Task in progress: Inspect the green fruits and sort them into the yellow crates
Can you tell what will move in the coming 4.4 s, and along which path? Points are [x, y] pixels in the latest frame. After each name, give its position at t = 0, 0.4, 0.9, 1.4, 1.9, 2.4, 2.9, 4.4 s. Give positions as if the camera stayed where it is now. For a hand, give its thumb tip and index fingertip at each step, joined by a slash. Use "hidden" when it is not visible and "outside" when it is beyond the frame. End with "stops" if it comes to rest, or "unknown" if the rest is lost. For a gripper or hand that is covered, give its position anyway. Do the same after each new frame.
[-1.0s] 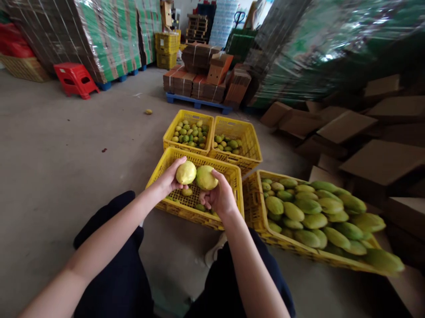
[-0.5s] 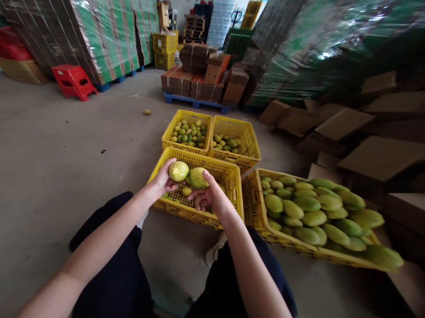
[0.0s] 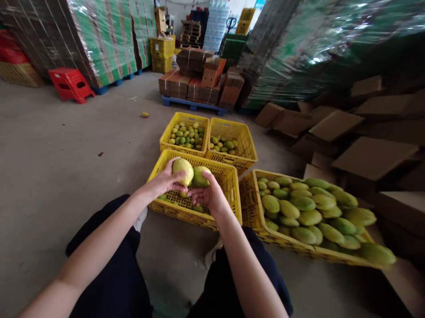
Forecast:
pear-shaped yellow-green lemon: [183, 171] [183, 168] [186, 167] [199, 183] [195, 181] [197, 182] [198, 181] [177, 174]
round green and yellow lemon: [201, 177] [205, 172] [207, 179] [208, 181] [209, 182] [217, 182] [219, 181] [205, 184]
left hand: [189, 169]/[186, 159] [194, 188]/[183, 149] [199, 191]/[181, 145] [207, 210]/[200, 159] [202, 208]/[196, 155] [201, 211]/[200, 156] [202, 205]/[199, 156] [173, 161]/[186, 161]
right hand: [200, 170]/[190, 181] [199, 174]/[200, 172] [208, 168]/[205, 170] unknown

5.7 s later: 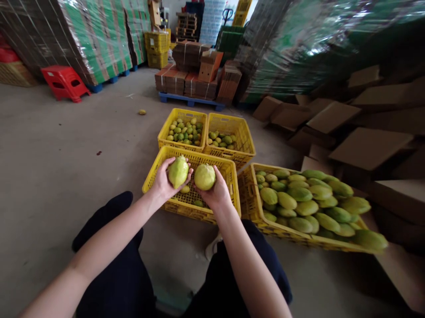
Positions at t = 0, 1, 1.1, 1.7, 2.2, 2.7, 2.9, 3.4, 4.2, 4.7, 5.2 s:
pear-shaped yellow-green lemon: [178, 172] [178, 176] [178, 176] [186, 180] [209, 176] [217, 174] [222, 172] [212, 171] [208, 172] [204, 174] [206, 169]
round green and yellow lemon: [205, 177] [206, 180] [206, 179] [191, 165] [183, 162] [191, 159] [190, 154] [192, 158] [186, 167] [183, 167] [192, 162]
left hand: [178, 157]/[186, 158] [182, 159]/[192, 164] [181, 159]/[190, 164] [186, 164]/[186, 155] [176, 150]/[187, 154] [185, 147]/[194, 153] [196, 158]/[185, 145] [202, 171]/[188, 148] [186, 152]/[187, 164] [182, 151]/[186, 160] [191, 170]/[185, 150]
right hand: [211, 162]/[204, 167] [210, 164]/[200, 170] [211, 164]/[201, 169] [169, 188]/[186, 166] [193, 181]/[207, 163] [202, 179]/[222, 168] [210, 177]/[226, 163] [206, 177]/[215, 161] [206, 170]/[209, 168] [204, 166]/[202, 171] unknown

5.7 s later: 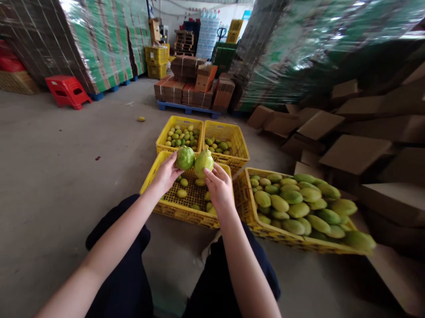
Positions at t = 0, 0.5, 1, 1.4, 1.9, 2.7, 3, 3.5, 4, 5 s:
pear-shaped yellow-green lemon: [203, 164] [200, 163] [210, 169] [206, 172] [211, 172] [208, 172] [210, 175] [207, 169] [207, 166] [190, 190]
round green and yellow lemon: [185, 158] [181, 157] [181, 157] [177, 159] [177, 159] [179, 163] [184, 165] [179, 164] [187, 162] [174, 161]
left hand: [178, 150]/[181, 151] [190, 154]/[183, 152] [175, 145]/[188, 149] [171, 152]/[181, 151] [172, 146]/[180, 150] [174, 154]/[178, 148] [180, 151]/[182, 151] [174, 157]/[178, 149] [180, 156]/[184, 149] [167, 156]/[173, 147]
right hand: [204, 168]/[207, 162] [203, 164]/[202, 162] [217, 159]/[206, 163] [214, 159]/[204, 164] [216, 161]/[207, 164] [220, 162]/[210, 155] [219, 161]/[213, 160] [215, 163]/[212, 154] [215, 162]/[216, 156] [194, 184]/[192, 181]

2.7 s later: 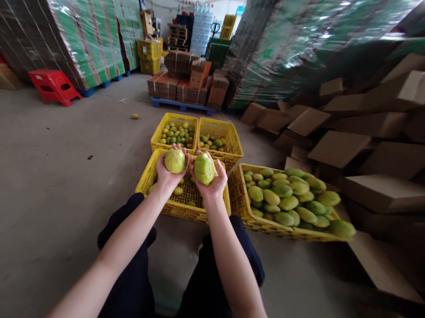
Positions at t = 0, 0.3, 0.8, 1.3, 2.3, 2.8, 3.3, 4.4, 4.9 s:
pear-shaped yellow-green lemon: [204, 169] [205, 172] [203, 166] [203, 162] [186, 187] [185, 125] hidden hidden hidden
round green and yellow lemon: [175, 161] [179, 163] [175, 162] [183, 159] [170, 159] [152, 155] [153, 158] [224, 132] hidden
left hand: [170, 151]/[173, 145] [175, 149]/[178, 149] [169, 154]/[173, 147] [175, 153]/[179, 146] [163, 154]/[168, 145] [143, 149]/[148, 140] [144, 151]/[149, 144] [212, 136]/[212, 136] [161, 194]/[158, 189]
right hand: [215, 159]/[206, 152] [214, 158]/[209, 157] [210, 160]/[208, 151] [210, 159]/[211, 153] [190, 181]/[188, 178] [195, 136]/[193, 135] [204, 170]/[206, 164] [255, 175]/[263, 174] [244, 177]/[248, 174]

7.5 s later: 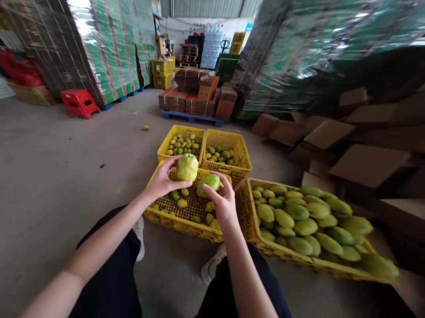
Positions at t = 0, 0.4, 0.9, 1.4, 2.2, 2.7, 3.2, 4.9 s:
glossy green lemon: [209, 185] [207, 184] [205, 180] [209, 185] [212, 176] [208, 175] [202, 178] [168, 177]
bumpy pale green lemon: [187, 168] [187, 184] [186, 177] [189, 184] [190, 176] [188, 174] [183, 176] [200, 179]
left hand: [191, 182]/[184, 158] [192, 193]/[187, 174] [190, 182]/[186, 166] [189, 174]/[192, 177] [194, 183]/[186, 171] [190, 187]/[184, 166] [193, 179]/[186, 175] [163, 165]/[167, 167]
right hand: [203, 187]/[210, 174] [197, 189]/[206, 174] [199, 183]/[200, 169] [211, 176]/[208, 173] [207, 174]/[217, 171] [200, 181]/[214, 167] [197, 177]/[200, 177] [188, 185]/[202, 168]

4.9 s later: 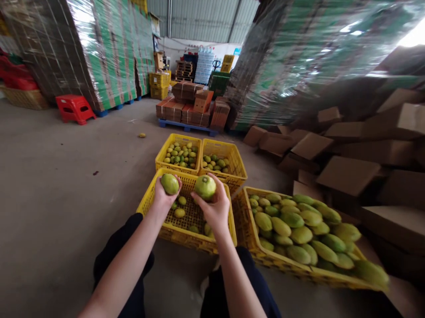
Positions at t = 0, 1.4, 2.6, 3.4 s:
glossy green lemon: [170, 184] [178, 184] [184, 182] [193, 179]
bumpy pale green lemon: [205, 186] [201, 190] [204, 195] [215, 186]
left hand: [166, 172]/[170, 174] [176, 169]/[182, 178] [177, 171]/[189, 182] [200, 188]/[189, 172]
right hand: [192, 192]/[206, 175] [202, 183]/[202, 184] [209, 182]/[204, 187] [206, 189]/[220, 179]

